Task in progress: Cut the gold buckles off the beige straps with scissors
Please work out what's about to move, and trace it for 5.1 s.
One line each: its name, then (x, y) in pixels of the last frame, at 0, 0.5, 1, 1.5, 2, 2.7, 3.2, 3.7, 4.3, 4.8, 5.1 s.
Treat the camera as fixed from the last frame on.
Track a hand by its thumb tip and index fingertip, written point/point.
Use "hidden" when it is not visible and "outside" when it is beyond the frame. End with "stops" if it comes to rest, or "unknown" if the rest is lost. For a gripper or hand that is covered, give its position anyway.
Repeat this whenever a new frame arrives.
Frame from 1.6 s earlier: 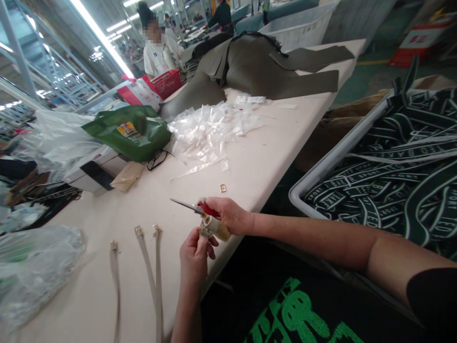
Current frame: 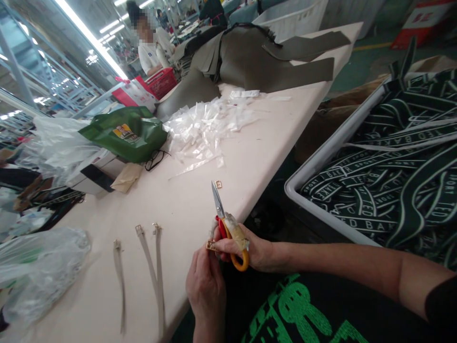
scissors with red and yellow handles: (227, 224) (227, 233) (234, 230) (234, 236) (232, 242) (231, 244) (215, 200) (231, 223) (282, 211) (282, 205) (286, 214)
beige strap: (220, 278) (225, 278) hidden hidden hidden hidden (201, 290) (220, 226) hidden hidden hidden
gold buckle: (211, 246) (214, 255) (220, 254) (226, 263) (227, 263) (226, 270) (215, 228) (207, 198) stops
beige strap: (159, 278) (159, 278) (159, 278) (159, 278) (159, 278) (159, 278) (159, 278) (159, 278) (159, 278) (165, 275) (163, 292)
left hand: (213, 252)/(216, 242) (213, 258)/(211, 254) (219, 264)/(221, 261) (222, 270)/(228, 265) (222, 274)/(227, 268) (226, 276)/(222, 273) (180, 270)/(177, 275) (209, 215)/(207, 217) (125, 294)/(124, 294) (160, 229)/(157, 229) (165, 235)/(169, 238)
right hand: (216, 247)/(219, 242) (215, 256)/(223, 246) (227, 255)/(230, 257) (224, 261)/(229, 259) (231, 265)/(226, 262) (232, 271)/(231, 264) (216, 210)/(219, 211) (233, 245)/(232, 236) (274, 219)/(272, 215) (281, 210)/(276, 206) (272, 223)/(268, 216)

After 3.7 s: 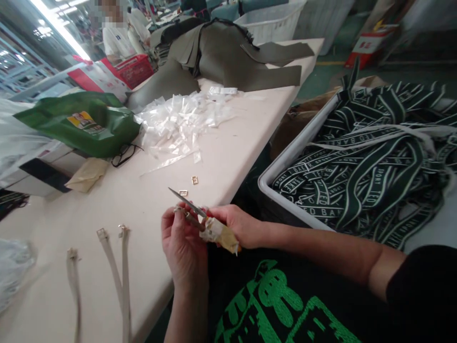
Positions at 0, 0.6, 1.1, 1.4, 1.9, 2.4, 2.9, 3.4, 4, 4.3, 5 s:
scissors with red and yellow handles: (204, 217) (255, 204) (256, 198) (259, 206) (200, 263) (203, 246) (205, 248) (226, 245) (232, 260) stops
beige strap: (126, 284) (126, 284) (130, 281) (123, 301) (185, 313) (194, 339) (202, 295) (194, 329) (193, 329) (191, 333) (191, 286)
gold buckle: (124, 231) (124, 231) (108, 236) (114, 235) (179, 282) (190, 279) (198, 275) (182, 268) (180, 269) (181, 267) (187, 273)
left hand: (180, 210)/(179, 213) (78, 308)/(79, 308) (128, 230)/(124, 231) (132, 236)/(137, 239) (190, 277)/(197, 272) (200, 280)/(203, 277) (206, 275)/(208, 273) (187, 274)/(194, 270) (185, 272)/(191, 270) (189, 271)/(191, 269) (199, 276)/(200, 275)
right hand: (203, 238)/(205, 230) (248, 212)/(247, 208) (255, 203)/(251, 199) (246, 215)/(243, 209) (191, 286)/(196, 263) (196, 274)/(202, 256) (199, 281)/(205, 257) (220, 273)/(228, 269) (235, 286)/(247, 279) (237, 277)/(241, 269) (237, 273)/(242, 270)

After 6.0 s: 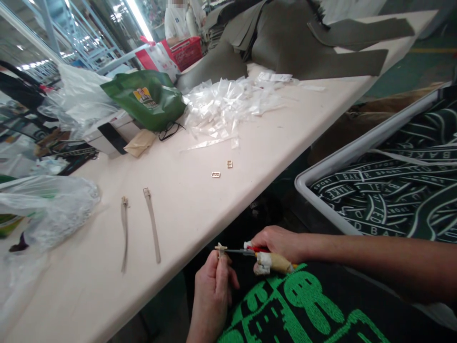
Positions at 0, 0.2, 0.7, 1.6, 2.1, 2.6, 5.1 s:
left hand: (227, 252)/(231, 268) (225, 253)/(231, 267) (226, 256)/(233, 268) (227, 251)/(229, 273) (227, 264)/(219, 284) (229, 250)/(234, 269) unknown
right hand: (258, 271)/(267, 262) (257, 274)/(269, 266) (265, 278)/(266, 268) (261, 274)/(267, 265) stops

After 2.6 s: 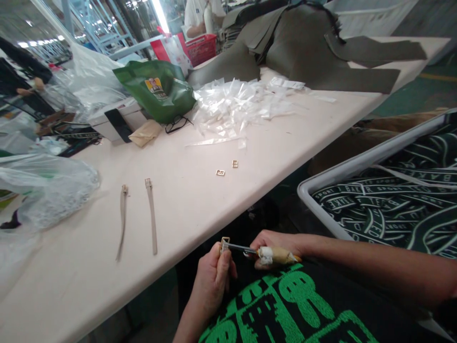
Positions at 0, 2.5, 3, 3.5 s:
scissors with red and yellow handles: (258, 252) hidden hidden (229, 227)

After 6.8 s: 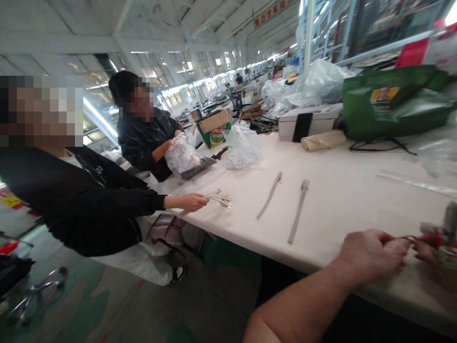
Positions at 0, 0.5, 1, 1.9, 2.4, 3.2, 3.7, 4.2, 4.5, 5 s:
scissors with red and yellow handles: hidden hidden outside outside (426, 239) outside outside outside outside outside
beige strap: hidden hidden (379, 282) (378, 292) (346, 287) (354, 286) (359, 290) (372, 310) (363, 312) (361, 312)
gold buckle: hidden hidden (442, 237) (431, 240) (405, 242) (428, 239) (432, 246) (427, 266) (414, 275) (420, 281)

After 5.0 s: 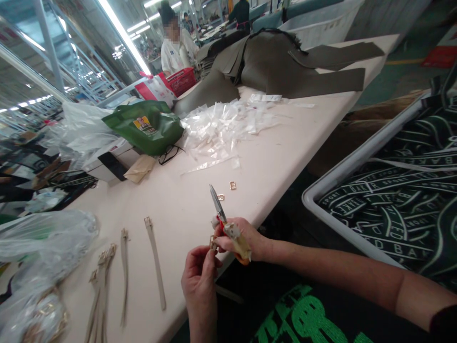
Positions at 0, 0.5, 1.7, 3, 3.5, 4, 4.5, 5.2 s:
scissors with red and yellow handles: (226, 224) (229, 223) (230, 234) (188, 180) (186, 184) hidden hidden (181, 185)
beige strap: (223, 291) (223, 298) hidden (207, 219) hidden hidden hidden hidden
gold buckle: (214, 244) (220, 245) (222, 251) hidden hidden hidden hidden hidden
right hand: (215, 244)/(217, 242) (223, 240)/(223, 240) (221, 246)/(221, 247) (201, 183)/(198, 178) (212, 194)/(207, 190) unknown

